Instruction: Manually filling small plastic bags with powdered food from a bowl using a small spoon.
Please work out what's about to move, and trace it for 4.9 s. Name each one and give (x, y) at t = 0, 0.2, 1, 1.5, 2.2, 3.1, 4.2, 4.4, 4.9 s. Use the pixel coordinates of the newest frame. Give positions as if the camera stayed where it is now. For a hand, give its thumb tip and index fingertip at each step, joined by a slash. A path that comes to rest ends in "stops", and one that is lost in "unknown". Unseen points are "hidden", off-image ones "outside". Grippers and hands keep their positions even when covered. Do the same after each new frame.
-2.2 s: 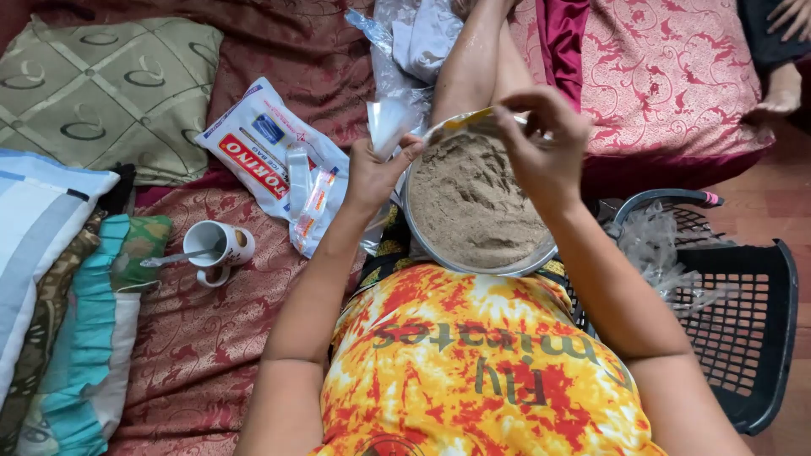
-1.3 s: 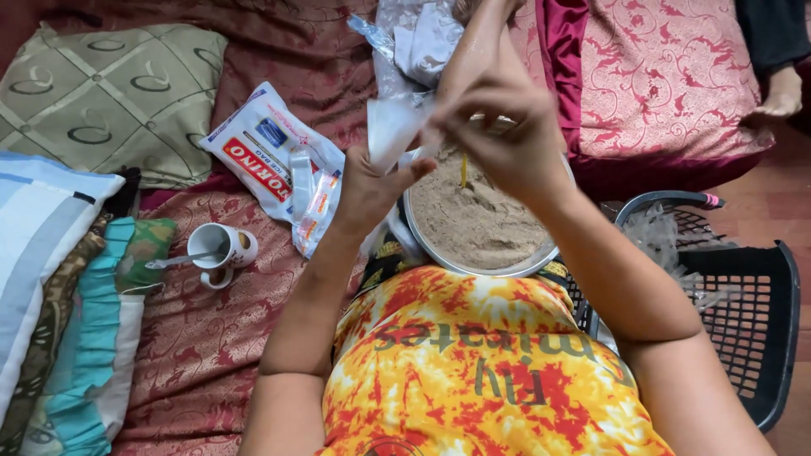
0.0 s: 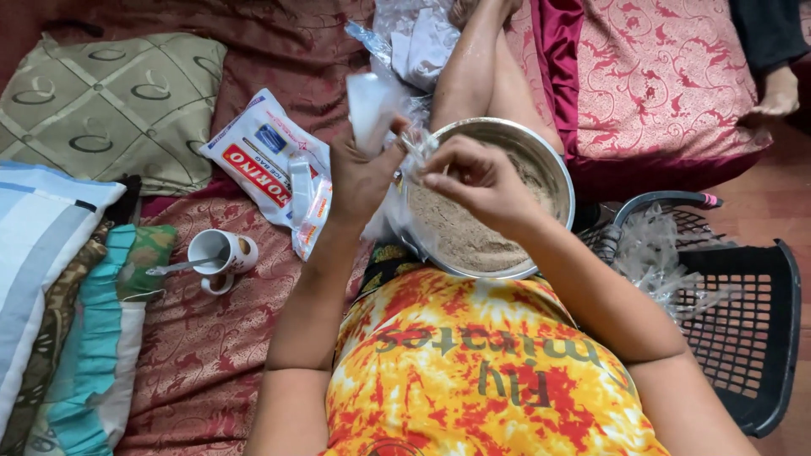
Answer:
small yellow spoon: (462, 176) (462, 176) (462, 176) (462, 176) (462, 176) (462, 176) (504, 101) (492, 108) (483, 170)
bundle of small plastic bags: (373, 111) (382, 113) (378, 126) (386, 131) (393, 130) (386, 130) (390, 127) (393, 128) (373, 125)
small clear plastic bag: (413, 152) (419, 147) (696, 253) hidden hidden hidden hidden hidden hidden
small clear plastic bag: hidden hidden hidden hidden (425, 155) (445, 139) (432, 169) (432, 172) (426, 203)
left hand: (418, 134)/(408, 124) (427, 138)/(416, 125) (416, 146)/(413, 158) (432, 155)/(421, 153) (429, 163)/(412, 168) (428, 158)/(420, 157) (424, 146)/(421, 144) (428, 146)/(424, 142) (417, 136)/(409, 133)
right hand: (426, 172)/(422, 161) (429, 156)/(432, 143) (776, 196)/(740, 200) (668, 398)/(673, 375) (428, 165)/(431, 160) (474, 142)/(468, 125) (525, 78)/(534, 68) (506, 89)/(515, 79) (474, 142)/(472, 131)

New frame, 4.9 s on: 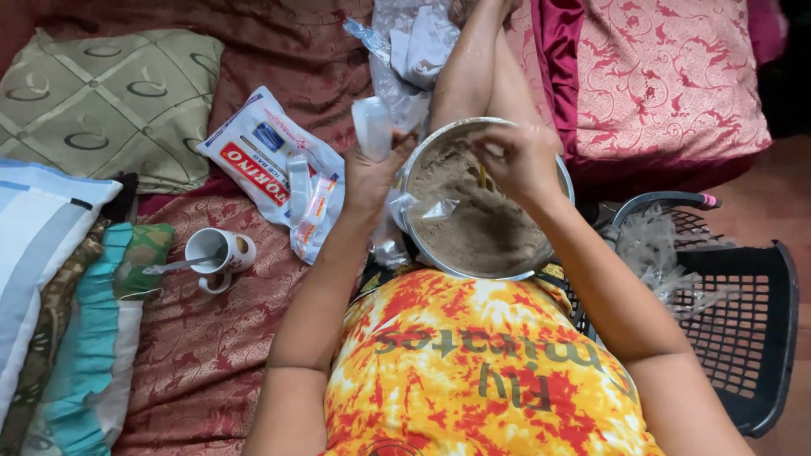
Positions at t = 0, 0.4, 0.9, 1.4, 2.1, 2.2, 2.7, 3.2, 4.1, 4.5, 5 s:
small yellow spoon: (482, 174) (482, 172) (482, 172) (482, 172) (482, 172) (482, 172) (482, 172) (482, 172) (482, 172) (482, 172) (483, 150)
bundle of small plastic bags: (371, 128) (392, 138) (393, 133) (381, 122) (369, 97) (382, 106) (385, 131) (392, 130) (408, 148) (392, 132) (386, 135)
small clear plastic bag: (424, 206) (435, 122) (461, 86) (424, 140) (410, 148) (417, 149) (472, 142) (667, 202) (739, 337) stops
small clear plastic bag: hidden hidden hidden hidden hidden hidden hidden hidden (449, 148) (442, 148) (405, 164)
left hand: (415, 139)/(407, 136) (430, 161)/(425, 150) (428, 158)/(434, 153) (412, 130)/(411, 127) (413, 119)/(404, 114) (420, 124)/(411, 117) (415, 160)/(403, 138) (433, 152)/(426, 153) (436, 186)/(436, 171) (425, 168)/(423, 149) (419, 164)/(414, 144)
right hand: (472, 145)/(470, 134) (439, 82)/(448, 85) (476, 30)/(481, 45) (436, 131)/(442, 131) (423, 165)/(418, 157) (429, 152)/(431, 130) (563, 104)/(561, 104) (602, 164)/(628, 146) (461, 143)/(471, 154) (477, 142)/(472, 129) (493, 127)/(492, 121)

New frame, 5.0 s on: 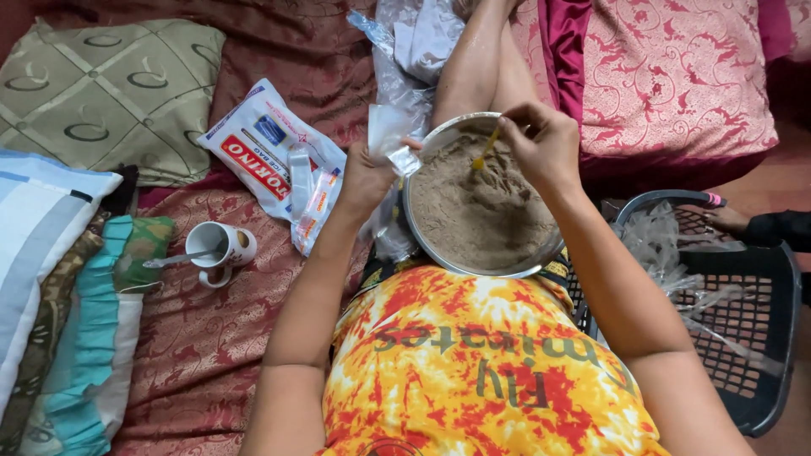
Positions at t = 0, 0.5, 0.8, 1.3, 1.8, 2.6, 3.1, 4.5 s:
small yellow spoon: (487, 148) (500, 119) (505, 107) (483, 179) stops
bundle of small plastic bags: (389, 132) (397, 130) (404, 126) (367, 120) (399, 141) (368, 106) (392, 118) (430, 139)
small clear plastic bag: (408, 161) (421, 154) (435, 144) (391, 198) (454, 138) (410, 151) (437, 142) hidden
left hand: (422, 161)/(417, 141) (424, 155)/(426, 147) (431, 154)/(432, 146) (407, 139)/(404, 126) (444, 175)/(436, 157) (415, 113)/(416, 127) (440, 147)/(431, 144) (472, 176)/(461, 160)
right hand: (497, 125)/(496, 119) (522, 95)/(525, 91) (526, 84)/(529, 82) (479, 160)/(477, 151) (471, 98)/(481, 101) (422, 160)/(429, 161) (446, 143)/(447, 136) (449, 163)/(458, 149)

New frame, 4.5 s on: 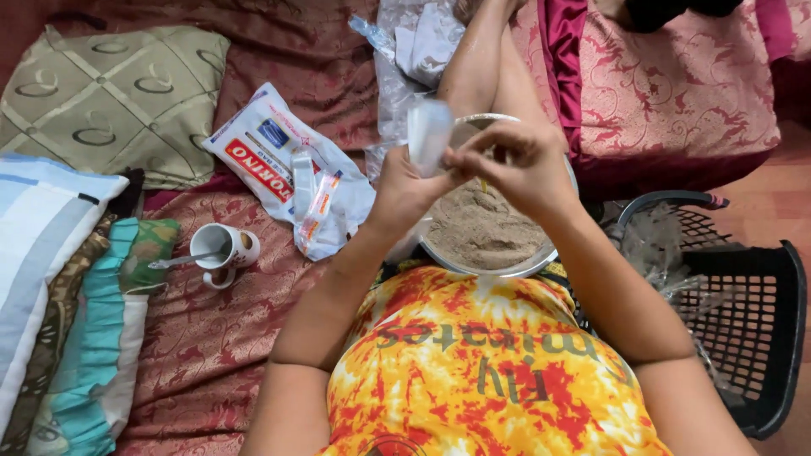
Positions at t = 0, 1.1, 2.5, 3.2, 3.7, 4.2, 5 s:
small yellow spoon: (483, 185) (483, 185) (483, 155) (477, 172) stops
bundle of small plastic bags: (428, 136) (376, 137) (365, 129) (388, 136) (342, 107) (390, 125) (386, 139)
small clear plastic bag: (451, 158) (436, 143) (391, 195) (431, 134) (408, 137) (420, 140) (472, 130)
left hand: (471, 173)/(459, 156) (421, 156)/(413, 153) (401, 140)/(396, 134) (430, 166)/(427, 151) (389, 121)/(393, 114) (431, 162)/(426, 143) (424, 171)/(419, 156)
right hand: (447, 159)/(456, 145) (479, 161)/(475, 133) (498, 118)/(491, 122) (436, 113)/(443, 115) (437, 139)/(437, 140) (433, 129)/(420, 122) (536, 91)/(533, 87)

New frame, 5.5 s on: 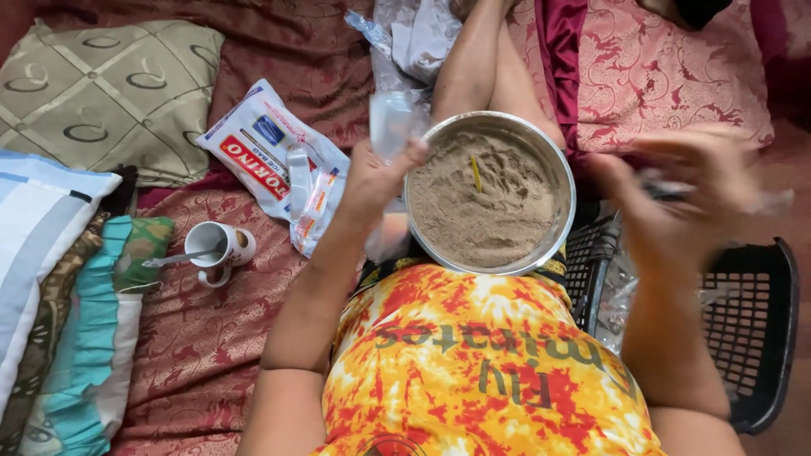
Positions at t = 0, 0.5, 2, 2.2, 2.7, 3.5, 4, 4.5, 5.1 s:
small yellow spoon: (476, 175) (476, 175) (476, 175) (473, 176) (450, 156) (477, 160) (467, 184) stops
bundle of small plastic bags: (393, 123) (373, 120) (367, 129) (360, 132) (366, 131) (363, 124) (392, 124) (389, 126) (370, 125)
small clear plastic bag: hidden hidden (421, 140) (392, 182) (386, 198) (386, 195) (433, 126) (450, 91) (421, 145)
left hand: (425, 143)/(422, 152) (406, 131)/(410, 154) (416, 151)/(408, 147) (403, 143)/(398, 138) (406, 148)/(402, 145) (406, 135)/(401, 132) (431, 149)/(419, 134) (425, 157)/(423, 158) (409, 153)/(409, 149)
right hand: (588, 152)/(633, 144) (432, 220)/(438, 216) (471, 154)/(467, 136) (473, 165)/(469, 154) (461, 137)/(463, 139) (487, 135)/(486, 132) (445, 84)/(457, 85) (480, 31)/(484, 44) (443, 109)/(427, 113)

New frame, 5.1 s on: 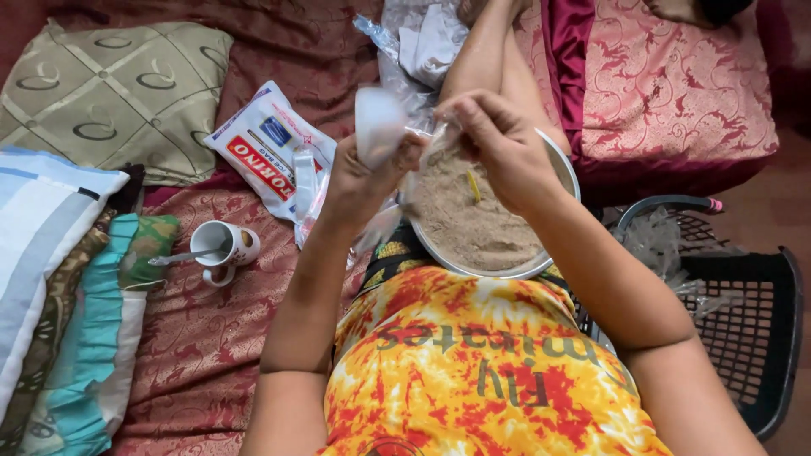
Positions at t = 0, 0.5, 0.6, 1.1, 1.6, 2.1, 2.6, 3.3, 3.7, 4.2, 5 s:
small yellow spoon: (475, 187) (475, 187) (475, 187) (475, 187) (475, 187) (475, 187) (475, 187) (475, 187) (475, 187) (475, 185) (500, 101)
bundle of small plastic bags: (378, 124) (364, 101) (379, 107) (399, 122) (406, 126) (411, 136) (397, 121) (383, 119) (405, 129) (369, 130) (381, 127)
small clear plastic bag: (428, 146) (406, 140) (415, 150) (427, 159) (466, 135) (489, 123) (708, 170) hidden hidden hidden hidden
small clear plastic bag: hidden hidden hidden hidden hidden hidden hidden hidden (457, 139) (412, 191) (440, 132)
left hand: (417, 153)/(416, 149) (413, 118)/(402, 114) (426, 126)/(413, 119) (429, 144)/(422, 141) (441, 150)/(434, 143) (442, 168)/(437, 151) (429, 143)/(428, 156) (416, 131)/(433, 155) (442, 154)/(436, 162) (413, 149)/(405, 146) (418, 143)/(415, 143)
right hand: (452, 109)/(435, 113) (418, 163)/(416, 152) (419, 159)/(428, 123) (443, 140)/(445, 148) (506, 78)/(482, 104) (546, 75)/(543, 81) (664, 135)/(716, 135) (440, 255)/(439, 257) (484, 120)/(492, 142) (473, 171)/(468, 163) (523, 77)/(526, 73)

